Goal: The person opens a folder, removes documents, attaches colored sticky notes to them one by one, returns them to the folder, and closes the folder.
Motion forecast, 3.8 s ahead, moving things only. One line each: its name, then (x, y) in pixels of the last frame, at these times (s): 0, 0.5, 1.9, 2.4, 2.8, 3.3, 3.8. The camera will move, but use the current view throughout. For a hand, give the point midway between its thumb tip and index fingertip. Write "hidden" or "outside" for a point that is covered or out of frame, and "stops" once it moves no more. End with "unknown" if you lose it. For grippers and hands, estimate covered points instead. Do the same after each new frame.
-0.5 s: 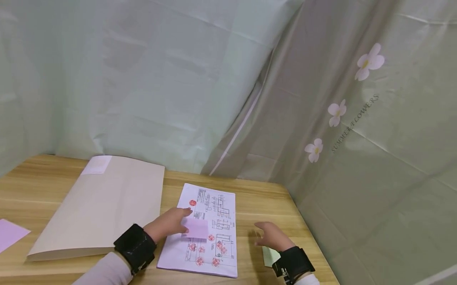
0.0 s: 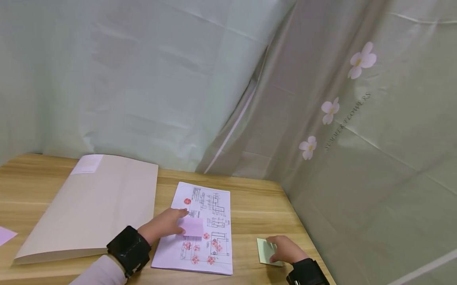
green sticky note pad: (267, 252) (266, 251) (263, 232) (231, 217) (209, 216) (193, 223) (184, 222)
left hand: (178, 225) (178, 226) (183, 223) (195, 219) (195, 212) (185, 210) (176, 209)
right hand: (260, 253) (262, 258) (261, 230) (232, 217) (209, 214) (198, 216) (201, 215)

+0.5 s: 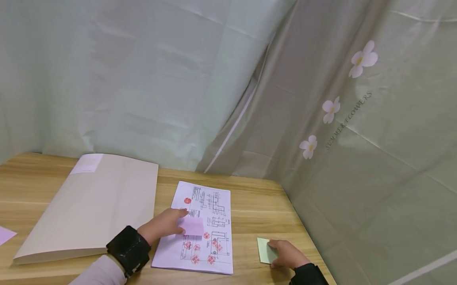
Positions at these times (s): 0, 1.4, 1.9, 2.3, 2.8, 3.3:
green sticky note pad: (266, 251) (263, 232) (232, 217) (210, 216) (193, 223) (184, 222)
left hand: (178, 225) (184, 222) (195, 218) (195, 212) (185, 210) (176, 209)
right hand: (262, 257) (261, 229) (232, 216) (209, 213) (198, 215) (201, 214)

